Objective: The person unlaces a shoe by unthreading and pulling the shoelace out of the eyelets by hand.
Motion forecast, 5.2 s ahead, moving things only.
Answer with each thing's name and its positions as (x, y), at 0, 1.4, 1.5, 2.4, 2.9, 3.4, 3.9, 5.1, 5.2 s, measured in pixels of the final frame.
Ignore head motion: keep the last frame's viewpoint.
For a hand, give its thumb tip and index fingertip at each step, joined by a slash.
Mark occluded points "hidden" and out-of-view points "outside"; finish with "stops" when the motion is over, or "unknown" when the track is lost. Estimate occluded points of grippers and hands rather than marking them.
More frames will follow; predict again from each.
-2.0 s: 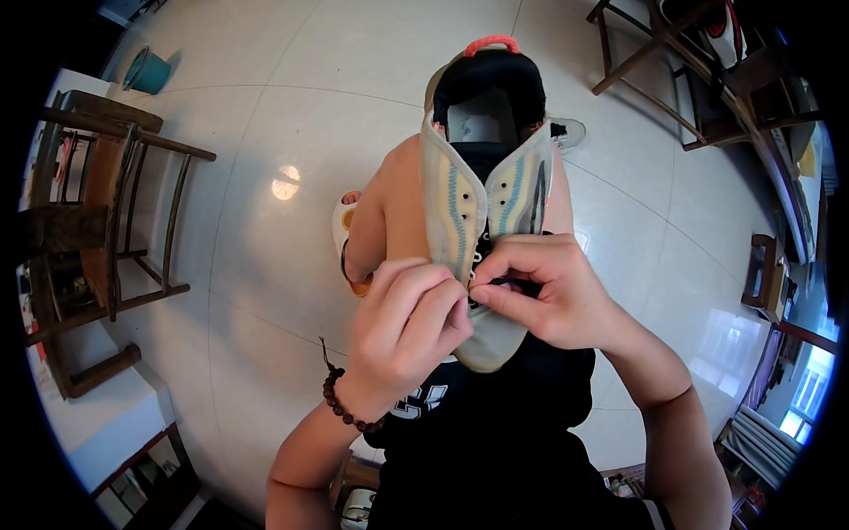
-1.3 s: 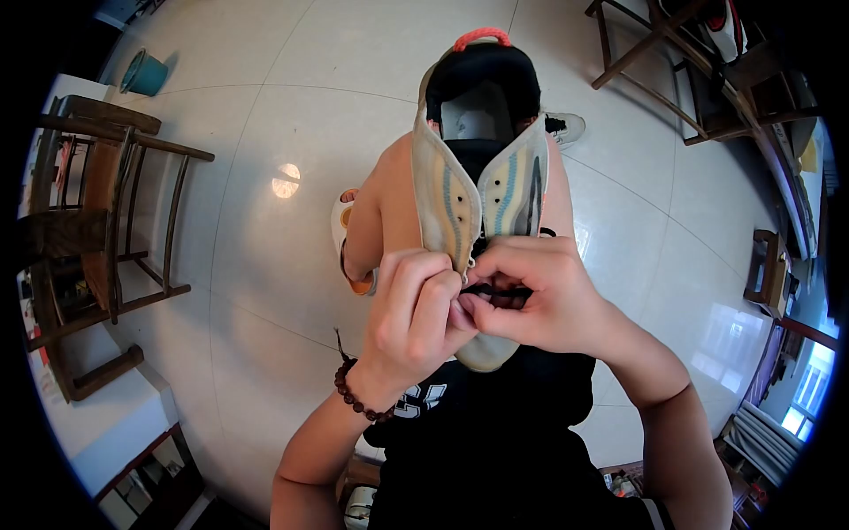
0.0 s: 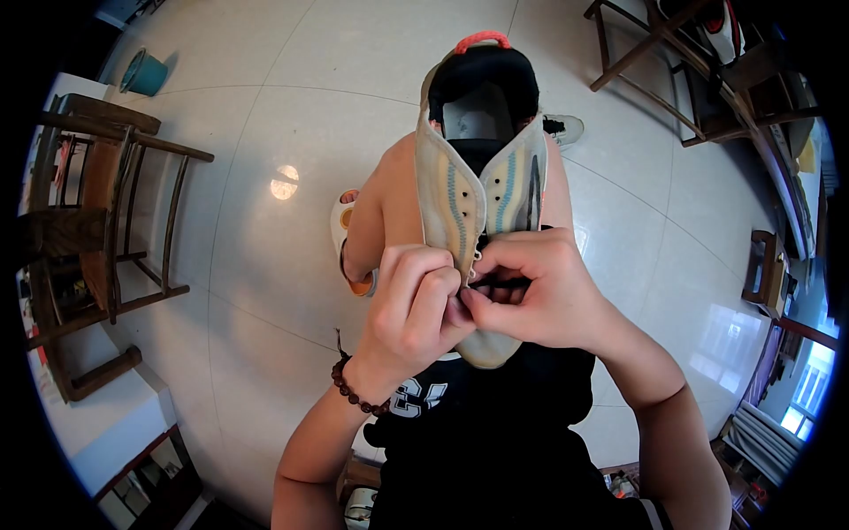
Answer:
gray sneaker with orange heel loop: (482, 201) (477, 201) (476, 202) (479, 204) (479, 201) (485, 204) (484, 205) (486, 215) (486, 221)
black shoelace: (494, 285) (489, 291) (488, 291) (490, 293) (486, 289) (491, 288) (489, 290) (439, 294) (452, 281)
left hand: (456, 292)/(456, 277) (452, 291)/(454, 281) (448, 291)/(450, 281) (446, 297)/(450, 293) (450, 306)/(447, 285) (456, 302)/(448, 295) (441, 312)/(435, 305) (284, 324)/(309, 306) (240, 318)/(275, 300)
right hand: (473, 300)/(477, 285) (468, 301)/(471, 290) (468, 295)/(471, 284) (477, 307)/(479, 292) (478, 302)/(485, 287) (489, 299)/(487, 276) (493, 313)/(493, 285) (538, 284)/(529, 254) (567, 273)/(562, 243)

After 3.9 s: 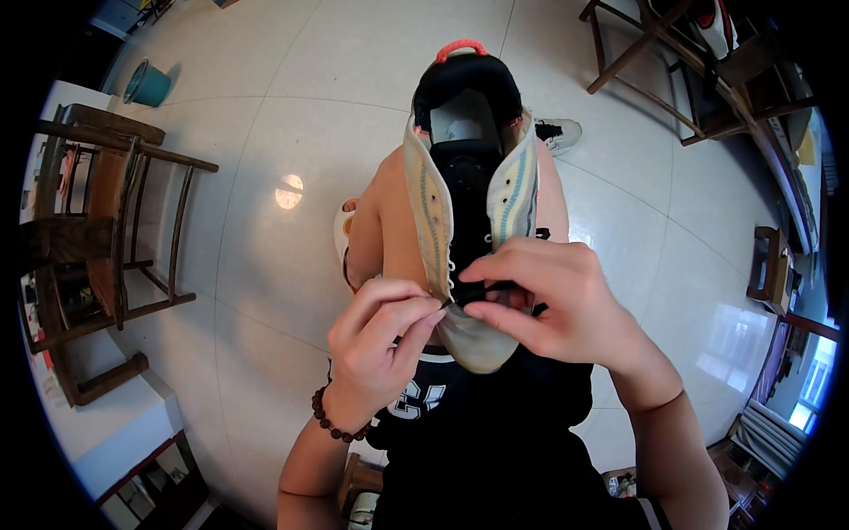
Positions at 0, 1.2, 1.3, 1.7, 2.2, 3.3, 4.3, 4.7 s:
gray sneaker with orange heel loop: (471, 209) (467, 217) (465, 223) (493, 238) (471, 219) (441, 319) (438, 328) (437, 287)
black shoelace: (478, 290) (424, 293) (434, 280) (456, 356) (352, 293) (237, 272) (284, 246) (382, 324)
left hand: (433, 312)/(427, 305) (282, 320)/(305, 304) (243, 314)/(274, 299) (251, 409)/(303, 378) (120, 213)/(179, 193) (334, 291)/(390, 272) (423, 292)/(411, 272) (336, 259)/(388, 251)
right hand: (480, 312)/(479, 285) (522, 283)/(509, 253) (549, 271)/(541, 242) (507, 322)/(491, 262) (407, 344)/(407, 329) (66, 321)/(172, 127) (282, 333)/(376, 302) (441, 277)/(441, 256)

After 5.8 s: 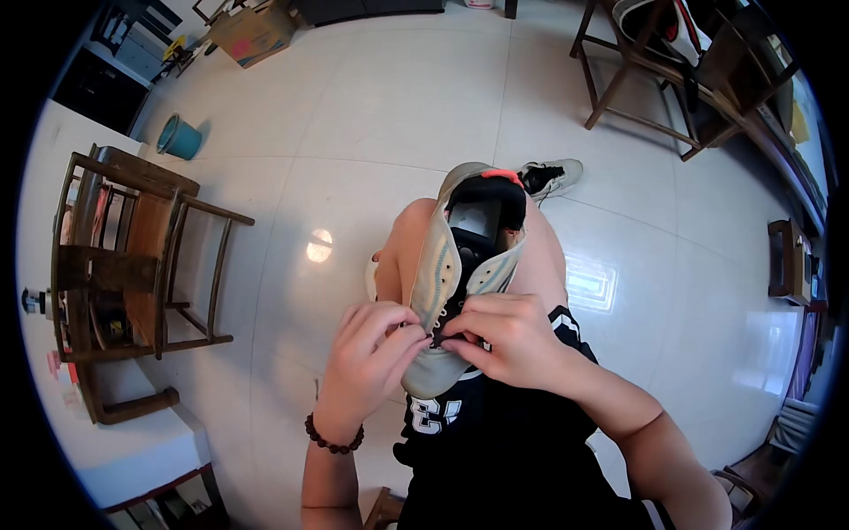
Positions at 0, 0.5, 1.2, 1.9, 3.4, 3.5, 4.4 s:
gray sneaker with orange heel loop: (462, 276) (458, 277) (454, 251) (507, 234) (535, 255) (513, 262) (490, 252)
black shoelace: (436, 339) (433, 335) (487, 265) (581, 276) (599, 261) (514, 281) (465, 269)
left hand: (420, 342)/(417, 328) (399, 328)/(397, 323) (457, 297)/(416, 266) (541, 288)/(541, 278) (549, 287)/(545, 253) (477, 277)/(473, 270) (429, 279)/(419, 273)
right hand: (451, 346)/(454, 333) (466, 348)/(466, 335) (492, 272)/(500, 259) (614, 276)/(614, 270) (568, 292)/(565, 295) (566, 285)/(561, 287) (510, 272)/(515, 271)

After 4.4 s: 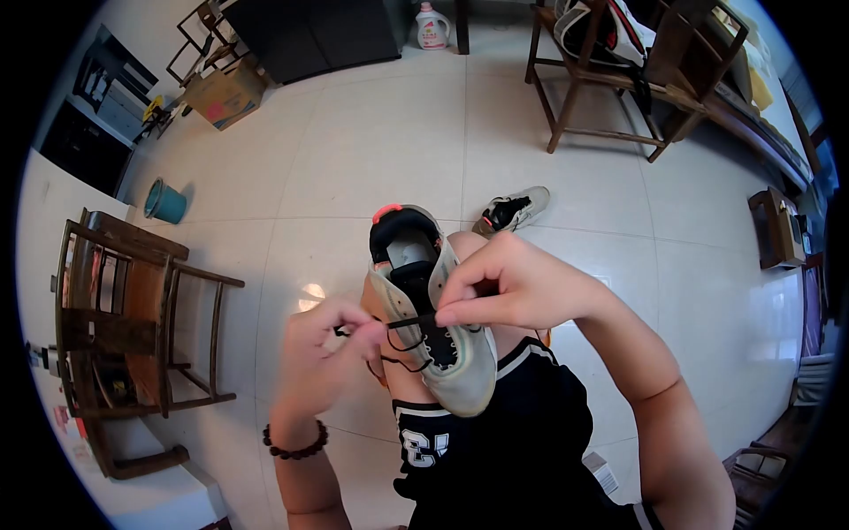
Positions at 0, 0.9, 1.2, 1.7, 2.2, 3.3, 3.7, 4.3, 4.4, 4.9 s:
black shoelace: (409, 322) (406, 327) (430, 327) (401, 344) (406, 348) (406, 365) (408, 369) (441, 355) (420, 356) (432, 353)
left hand: (382, 334)/(374, 329) (394, 342)/(387, 333) (419, 336)/(415, 329) (427, 343)/(430, 336) (429, 352)/(423, 336) (438, 360)/(434, 348) (435, 364)/(431, 349) (432, 354)/(429, 350) (434, 351)/(432, 346) (442, 350)/(438, 345)
right hand: (443, 322)/(451, 319) (445, 330)/(444, 317) (448, 329)/(441, 318) (433, 349)/(438, 329) (448, 345)/(442, 331) (440, 355)/(456, 348) (451, 357)/(453, 350) (478, 348)/(457, 336) (473, 350)/(452, 335) (478, 354)/(468, 337)

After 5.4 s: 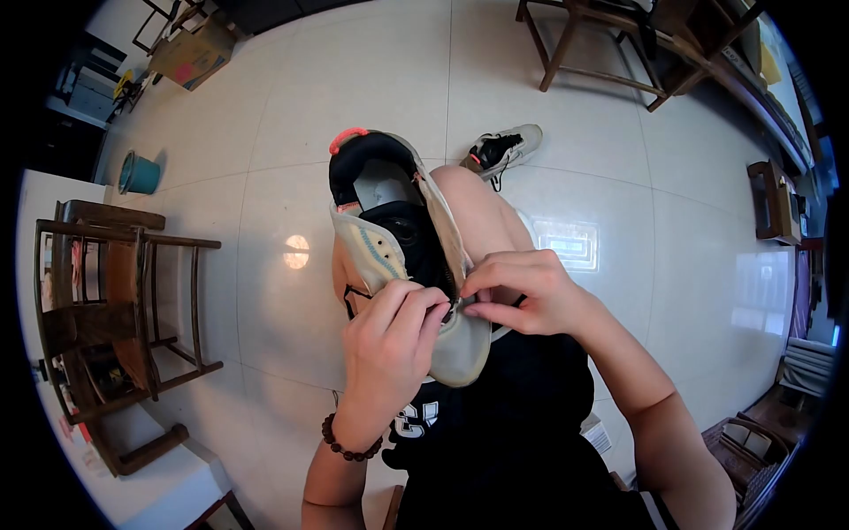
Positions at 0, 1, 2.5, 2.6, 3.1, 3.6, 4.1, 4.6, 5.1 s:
black shoelace: (448, 313) (354, 281) (354, 278) (429, 305) (434, 301) (455, 296) (429, 303) (428, 308) (428, 311)

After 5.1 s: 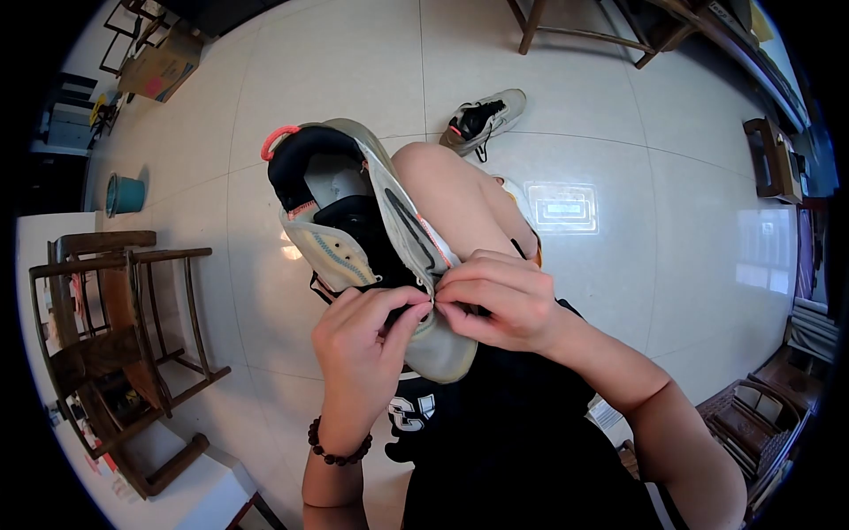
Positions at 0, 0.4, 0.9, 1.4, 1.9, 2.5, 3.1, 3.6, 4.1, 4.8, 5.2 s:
black shoelace: (401, 313) (401, 314) (401, 315) (399, 315) (407, 311) (405, 312) (402, 313) (403, 312) (398, 309) (417, 309) (416, 305)
left hand: (424, 305)/(417, 296) (424, 305)/(417, 298) (423, 307)/(418, 300) (422, 306)/(415, 299) (426, 309)/(417, 297) (425, 306)/(418, 298) (418, 307)/(411, 300) (421, 307)/(411, 299) (409, 302)/(400, 291) (418, 313)/(414, 297) (418, 310)/(413, 301)
right hand: (444, 301)/(445, 293) (440, 303)/(442, 294) (442, 306)/(444, 294) (438, 300)/(442, 292) (448, 304)/(453, 292) (445, 303)/(445, 291) (456, 306)/(450, 284) (443, 305)/(450, 302) (463, 299)/(488, 295) (441, 315)/(448, 302) (448, 315)/(452, 303)

